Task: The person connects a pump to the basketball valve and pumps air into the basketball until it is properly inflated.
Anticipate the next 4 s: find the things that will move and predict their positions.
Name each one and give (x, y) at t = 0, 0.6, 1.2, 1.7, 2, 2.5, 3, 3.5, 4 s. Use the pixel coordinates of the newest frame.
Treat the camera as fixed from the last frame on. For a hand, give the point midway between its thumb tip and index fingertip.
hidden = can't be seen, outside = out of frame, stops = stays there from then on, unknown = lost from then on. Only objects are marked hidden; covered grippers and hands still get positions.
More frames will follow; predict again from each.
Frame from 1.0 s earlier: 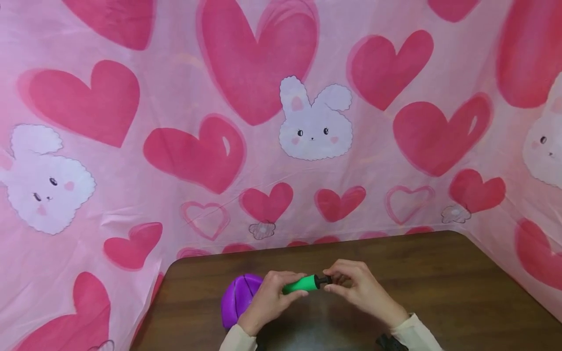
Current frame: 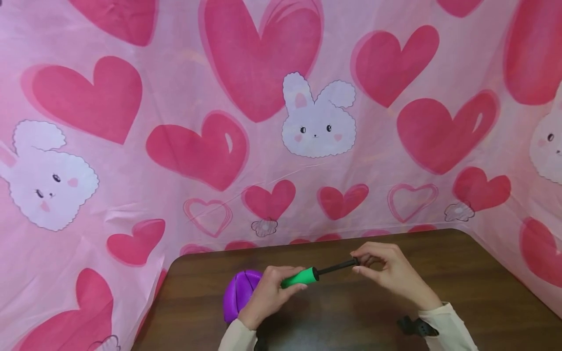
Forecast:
right hand: (353, 267) (360, 265) (329, 284) (326, 286) (327, 286) (339, 277) (361, 265) (352, 267) (326, 283)

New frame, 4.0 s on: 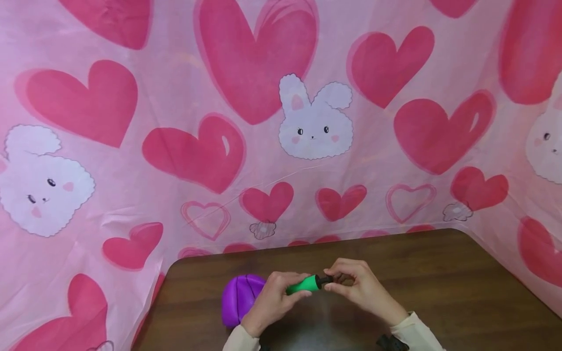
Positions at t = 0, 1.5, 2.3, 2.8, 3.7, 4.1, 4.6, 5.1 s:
right hand: (325, 285) (354, 266) (341, 273) (323, 284) (330, 280) (347, 268) (356, 263) (332, 277)

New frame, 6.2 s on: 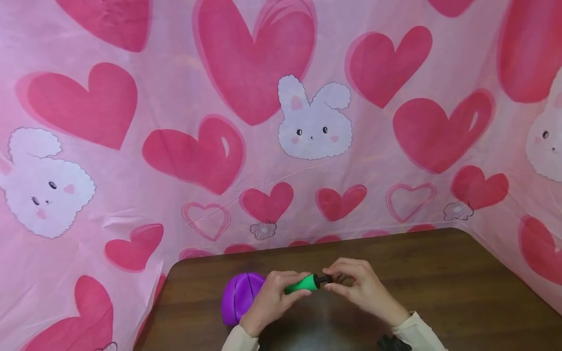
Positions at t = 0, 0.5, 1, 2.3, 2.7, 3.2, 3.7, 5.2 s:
left hand: (313, 288) (308, 283) (306, 283) (308, 291) (307, 290) (305, 288) (302, 289) (301, 295)
right hand: (324, 284) (342, 271) (356, 263) (321, 288) (330, 284) (351, 271) (358, 267) (319, 291)

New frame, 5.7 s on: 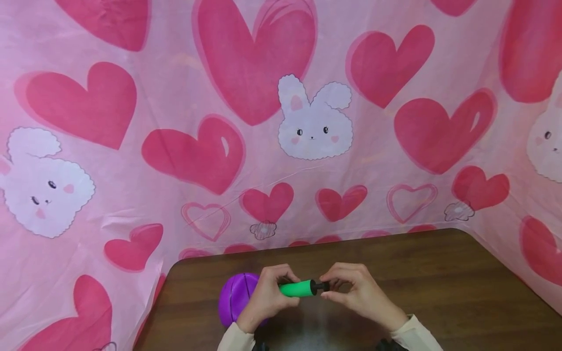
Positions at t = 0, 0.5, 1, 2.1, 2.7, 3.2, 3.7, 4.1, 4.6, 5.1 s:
green and black hand pump: (302, 289) (298, 284) (295, 283) (301, 288) (298, 287) (293, 282) (292, 281) (299, 288) (300, 288) (296, 285)
left hand: (302, 295) (297, 291) (295, 289) (302, 296) (297, 293) (292, 289) (291, 288) (298, 294) (300, 296) (295, 292)
right hand: (322, 293) (341, 279) (352, 272) (318, 292) (329, 285) (350, 271) (341, 277) (319, 292) (317, 294) (328, 286)

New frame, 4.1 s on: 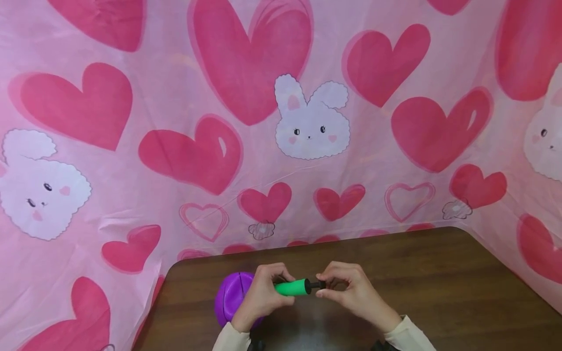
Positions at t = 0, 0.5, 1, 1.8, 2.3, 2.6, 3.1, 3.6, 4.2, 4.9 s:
green and black hand pump: (297, 288) (298, 288) (294, 285) (290, 282) (294, 287) (296, 289) (296, 289) (289, 282) (287, 282) (297, 290)
right hand: (317, 291) (315, 293) (326, 285) (344, 273) (318, 291) (313, 293) (316, 291) (335, 277) (341, 274) (313, 295)

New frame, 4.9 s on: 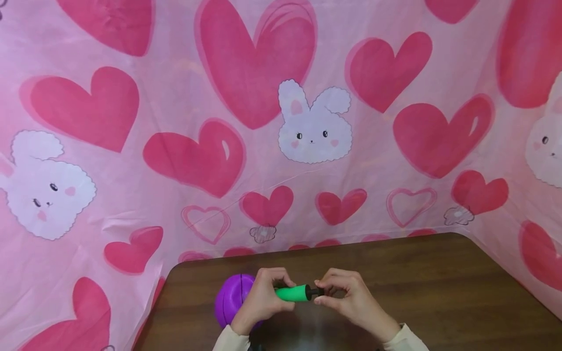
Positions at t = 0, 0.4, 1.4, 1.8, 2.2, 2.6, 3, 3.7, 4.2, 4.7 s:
green and black hand pump: (298, 293) (298, 293) (289, 286) (289, 286) (290, 287) (297, 293) (297, 292) (291, 288) stops
left hand: (298, 301) (298, 300) (290, 294) (289, 293) (290, 294) (297, 300) (297, 300) (291, 295) stops
right hand: (315, 299) (315, 299) (340, 281) (346, 279) (329, 287) (314, 298) (315, 299) (331, 287) (345, 276) (333, 282)

